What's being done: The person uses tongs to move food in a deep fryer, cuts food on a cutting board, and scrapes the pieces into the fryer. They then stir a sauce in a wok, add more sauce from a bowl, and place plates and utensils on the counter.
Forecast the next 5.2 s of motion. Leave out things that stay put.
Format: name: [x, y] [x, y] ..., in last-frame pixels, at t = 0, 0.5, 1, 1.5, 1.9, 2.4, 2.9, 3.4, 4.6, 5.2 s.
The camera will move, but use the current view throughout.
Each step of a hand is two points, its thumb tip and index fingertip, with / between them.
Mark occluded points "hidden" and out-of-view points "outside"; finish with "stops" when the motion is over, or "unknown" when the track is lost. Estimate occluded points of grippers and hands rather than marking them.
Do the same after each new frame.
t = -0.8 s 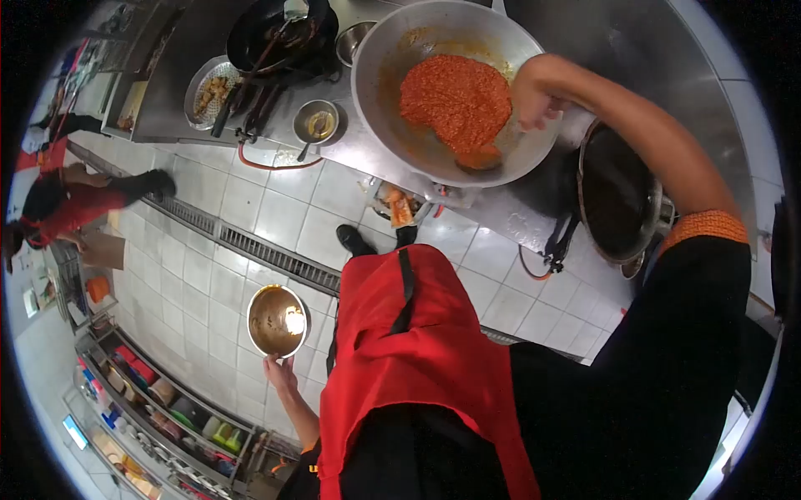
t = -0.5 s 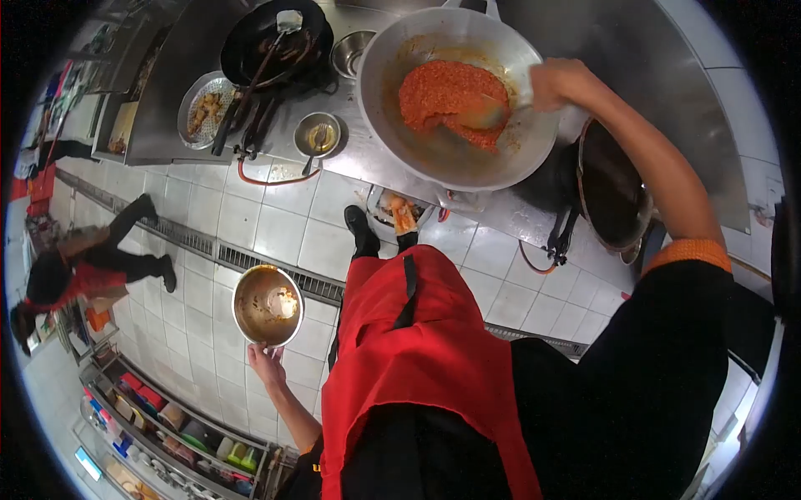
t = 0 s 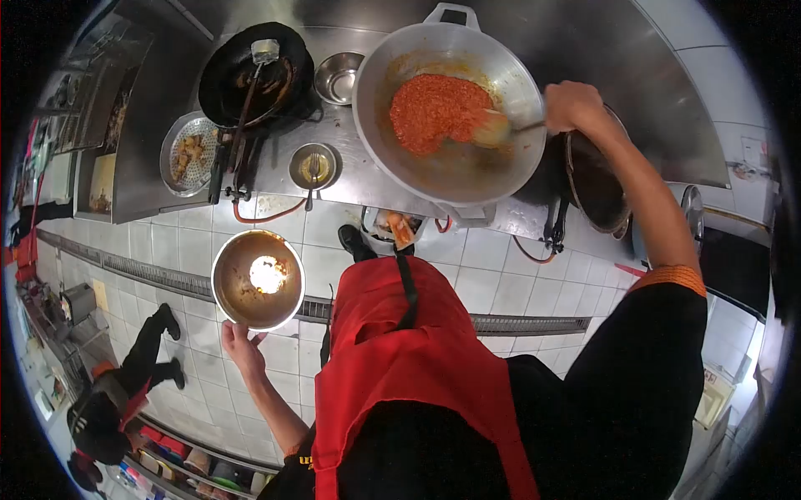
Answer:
steel mixing bowl with sauce residue: [258, 280] [260, 279] [267, 302] [279, 341] [308, 366] [314, 371] [296, 378] [307, 371] [312, 365] [348, 308]
long metal wok spatula: [518, 127] [526, 104] [513, 78] [476, 82] [499, 124] [495, 116] [491, 188] [491, 188] hidden hidden
gas burner valve knob: hidden hidden hidden hidden hidden hidden [440, 207] [421, 218] [385, 233] [411, 222]
left hand: [240, 322]/[241, 327] [236, 318]/[238, 322] [248, 344]/[250, 347] [274, 382]/[277, 385] [305, 404]/[309, 405] [310, 407]/[314, 409] [294, 409]/[297, 413] [299, 397]/[300, 397] [302, 390]/[302, 389] [342, 333]/[341, 335]
right hand: [555, 122]/[556, 115] [561, 106]/[565, 98] [546, 71]/[544, 66] [515, 67]/[513, 63] [515, 140]/[520, 135] [515, 127]/[517, 140] [537, 232]/[537, 226] [439, 214]/[446, 206] [409, 230]/[408, 207] [416, 231]/[414, 207]

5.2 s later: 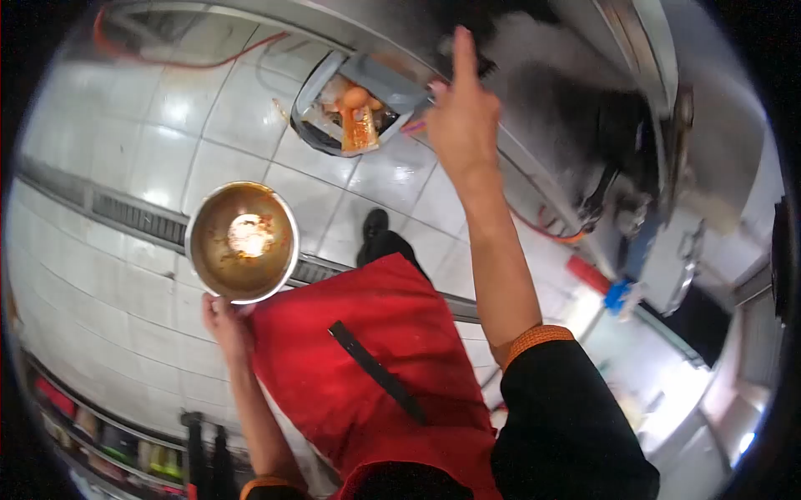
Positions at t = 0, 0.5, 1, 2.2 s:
steel mixing bowl with sauce residue: [243, 242] [300, 240] [303, 244] [31, 183]
gas burner valve knob: [461, 60] [497, 71] [500, 74] hidden
left hand: [225, 294]/[222, 297] [281, 273]/[279, 278] [283, 277]/[283, 281] unknown
right hand: [441, 99]/[467, 45] [452, 88]/[476, 52] [455, 92]/[484, 53] [661, 55]/[653, 51]

